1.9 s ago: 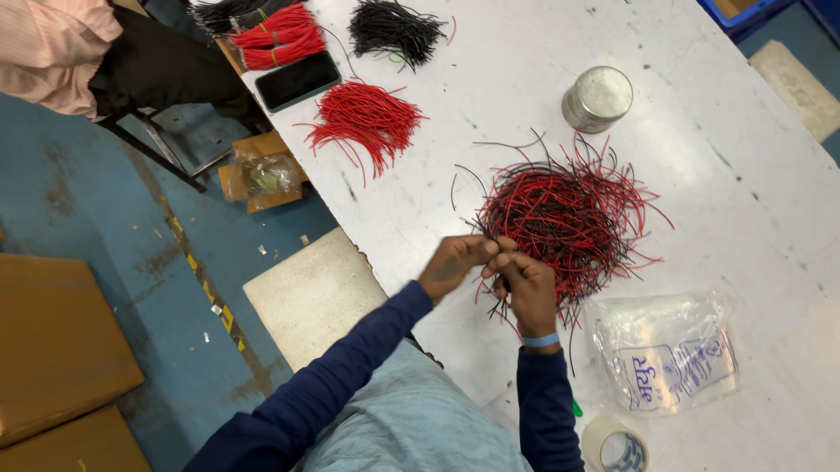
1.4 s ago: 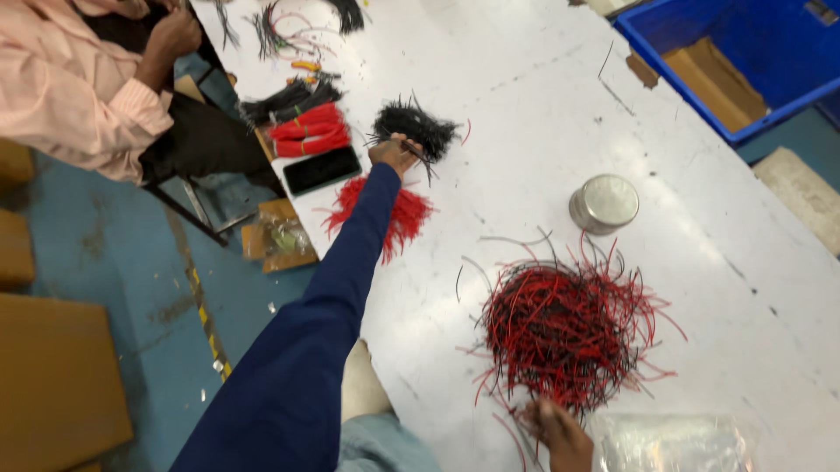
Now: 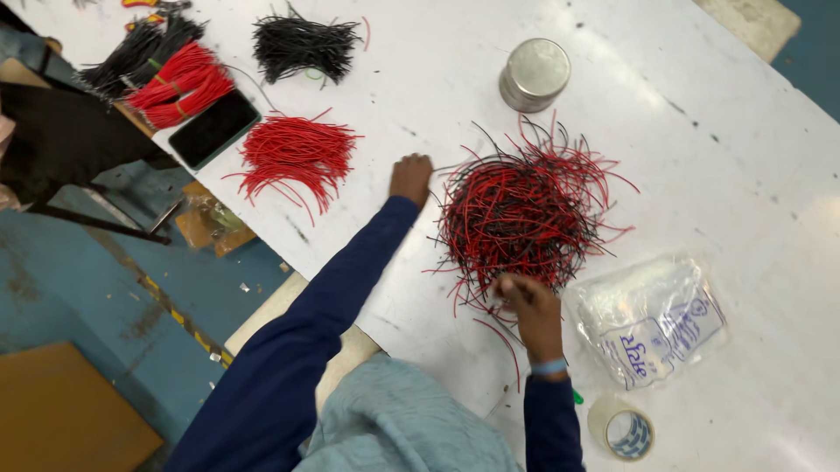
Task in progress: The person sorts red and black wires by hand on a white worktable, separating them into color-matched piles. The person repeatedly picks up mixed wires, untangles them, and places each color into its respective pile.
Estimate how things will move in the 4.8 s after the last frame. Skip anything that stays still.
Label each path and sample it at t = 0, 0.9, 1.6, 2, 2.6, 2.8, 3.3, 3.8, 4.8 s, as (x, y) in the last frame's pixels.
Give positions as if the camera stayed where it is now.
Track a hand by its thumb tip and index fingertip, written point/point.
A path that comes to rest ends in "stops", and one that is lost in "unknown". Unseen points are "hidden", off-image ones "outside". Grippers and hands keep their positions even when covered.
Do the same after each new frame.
small bunch of black wires: hidden (427, 192) (443, 365) (431, 373) (405, 355) (426, 369) (428, 354) (427, 354) (466, 389)
left hand: (422, 177)/(427, 160) (447, 200)/(431, 202) (439, 375)/(432, 370) (430, 371)/(433, 370) (408, 368)/(411, 365) (432, 375)/(419, 370) (427, 368)/(421, 367) (427, 363)/(420, 364) (456, 379)/(463, 366)
right hand: (506, 279)/(498, 278) (604, 217)/(605, 218) (450, 351)/(456, 351) (433, 357)/(445, 346) (450, 346)/(462, 337) (449, 353)/(458, 347) (484, 363)/(486, 361) (455, 357)/(458, 357) (463, 387)/(466, 370)

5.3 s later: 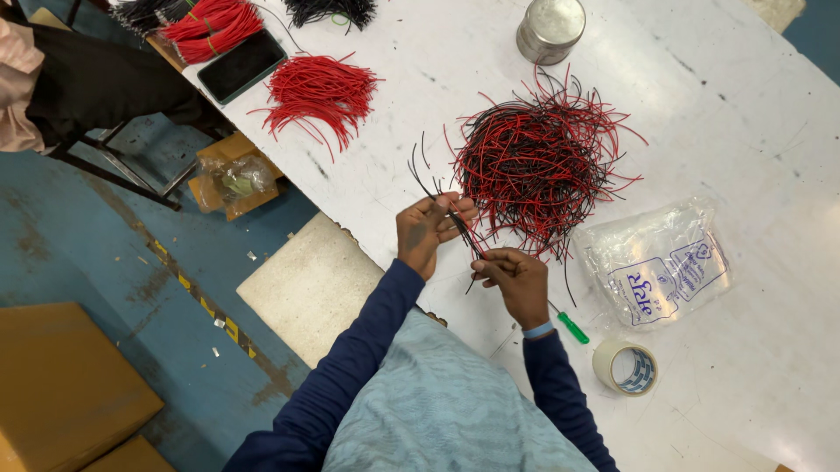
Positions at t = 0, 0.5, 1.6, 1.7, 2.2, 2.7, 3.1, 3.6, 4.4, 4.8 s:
small bunch of black wires: (453, 218) (446, 209) (509, 221) (510, 224) (499, 226) (502, 234) (495, 221) (500, 248) outside outside
left hand: (444, 196)/(457, 198) (436, 191)/(449, 190) (506, 198)/(521, 204) (509, 204)/(524, 208) (495, 208)/(507, 207) (502, 222)/(514, 235) (480, 219)/(492, 248) (492, 250)/(490, 266) outside outside
right hand: (480, 262)/(482, 255) (529, 212)/(533, 200) (519, 263)/(509, 254) (517, 259)/(512, 249) (513, 251)/(519, 235) (568, 246)/(522, 209) (530, 259)/(503, 213) (521, 226)/(503, 233) (524, 172)/(516, 171) (532, 148)/(528, 154)

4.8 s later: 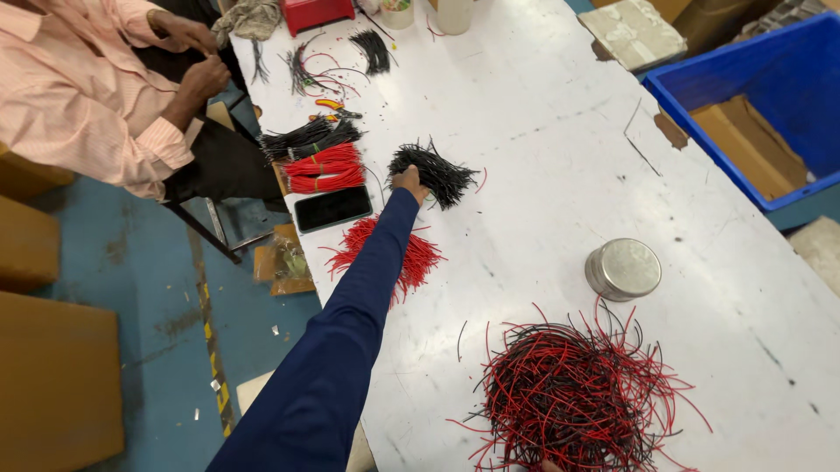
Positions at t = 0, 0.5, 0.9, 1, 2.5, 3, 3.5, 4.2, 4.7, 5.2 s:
single black wire: hidden hidden hidden (388, 192) (522, 264) stops
left hand: (414, 150)/(412, 162) (413, 162)/(415, 178) (418, 184)/(421, 196) (420, 220)/(426, 228) outside outside outside outside outside outside
right hand: (537, 437)/(533, 434) (538, 471)/(536, 465) outside/(541, 470) (561, 454)/(552, 443) outside outside outside outside outside outside

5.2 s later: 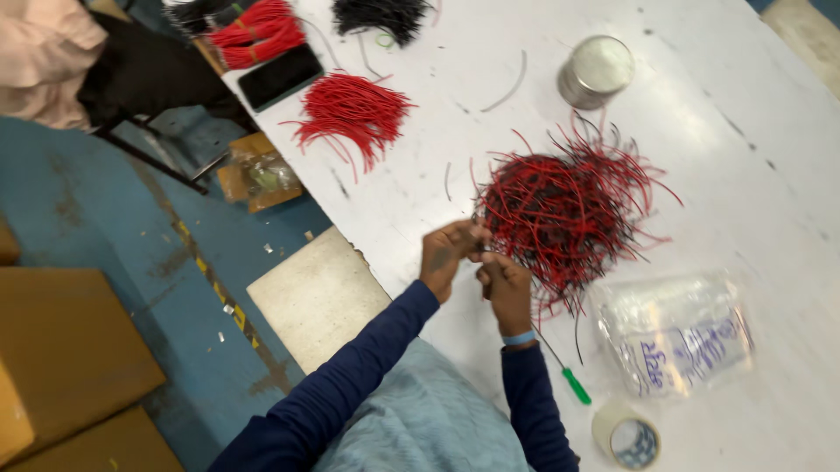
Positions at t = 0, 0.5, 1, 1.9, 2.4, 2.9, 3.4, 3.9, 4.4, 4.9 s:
small bunch of black wires: (480, 246) (508, 174) outside outside hidden hidden hidden hidden hidden hidden
small bunch of red wires: hidden hidden hidden hidden hidden hidden (406, 235) (364, 198) (424, 253) (447, 232)
left hand: (478, 228)/(483, 224) (508, 177)/(510, 168) outside outside outside (491, 184)/(492, 169) (405, 244)/(408, 236) (391, 215)/(381, 200) (414, 258)/(422, 252) (448, 247)/(449, 241)
right hand: (486, 254)/(471, 257) (553, 184)/(517, 170) (555, 137)/(538, 139) (581, 204)/(568, 205) (578, 200)/(569, 198) (532, 130)/(530, 122) (552, 177)/(553, 164) (545, 276)/(546, 266) (546, 296)/(551, 289) (532, 269)/(536, 271)

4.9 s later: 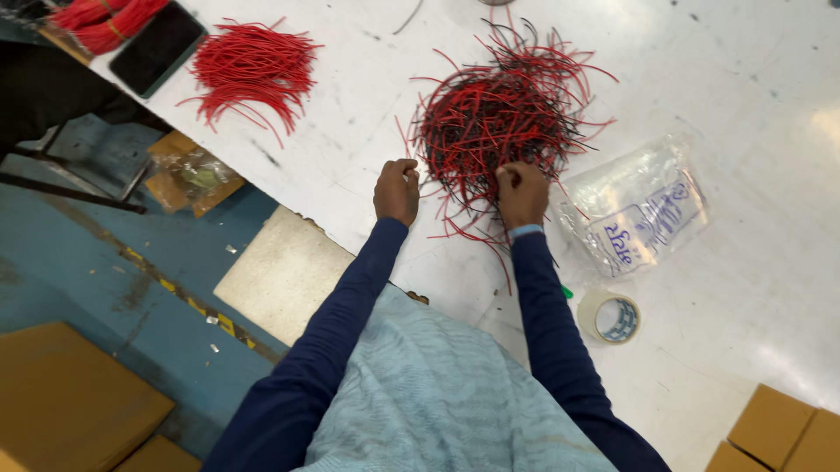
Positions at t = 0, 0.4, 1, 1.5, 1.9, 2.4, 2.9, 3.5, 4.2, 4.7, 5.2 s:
small bunch of red wires: (407, 155) (406, 131) (398, 164) (454, 176) (461, 181) (466, 226) (463, 226) (469, 227) (505, 278) (524, 322) (536, 311)
left hand: (412, 170)/(411, 164) (413, 143)/(404, 141) (395, 167)/(388, 169) (445, 180)/(453, 176) (460, 182)/(460, 180) (453, 227)/(452, 213) (447, 227)/(448, 222) (473, 239)/(483, 224) (511, 285)/(519, 271) (531, 329)/(541, 311) (540, 302)/(550, 286)
right hand: (500, 164)/(505, 166) (500, 160)/(503, 163) (548, 177)/(561, 171) (556, 174)/(559, 178) (557, 196)/(558, 182) (492, 234)/(492, 230) (491, 243)/(486, 235) (478, 230)/(478, 216) (502, 297)/(502, 286) (530, 342)/(520, 334) (561, 342)/(540, 333)

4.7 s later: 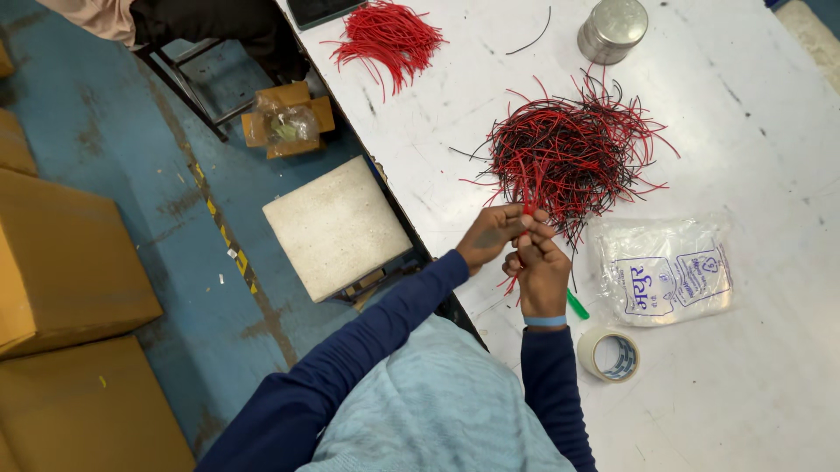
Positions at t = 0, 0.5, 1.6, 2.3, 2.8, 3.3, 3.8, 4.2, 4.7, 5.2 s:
small bunch of red wires: (526, 220) (540, 213) (514, 154) (466, 69) (433, 29) outside hidden hidden hidden hidden
left hand: (531, 217)/(544, 216) (547, 198)/(559, 197) (503, 119)/(519, 125) (482, 73)/(487, 87) (423, 70)/(436, 81) outside (388, 16)/(387, 24) (381, 24)/(387, 21) (443, 75)/(448, 73) (524, 48)/(522, 46)
right hand: (525, 238)/(519, 231) (553, 239)/(536, 235) (560, 184)/(538, 173) (525, 76)/(487, 78) (433, 19)/(430, 42) outside (446, 137)/(443, 136) (502, 16)/(526, 4) outside/(541, 1) (562, 103)/(560, 100)

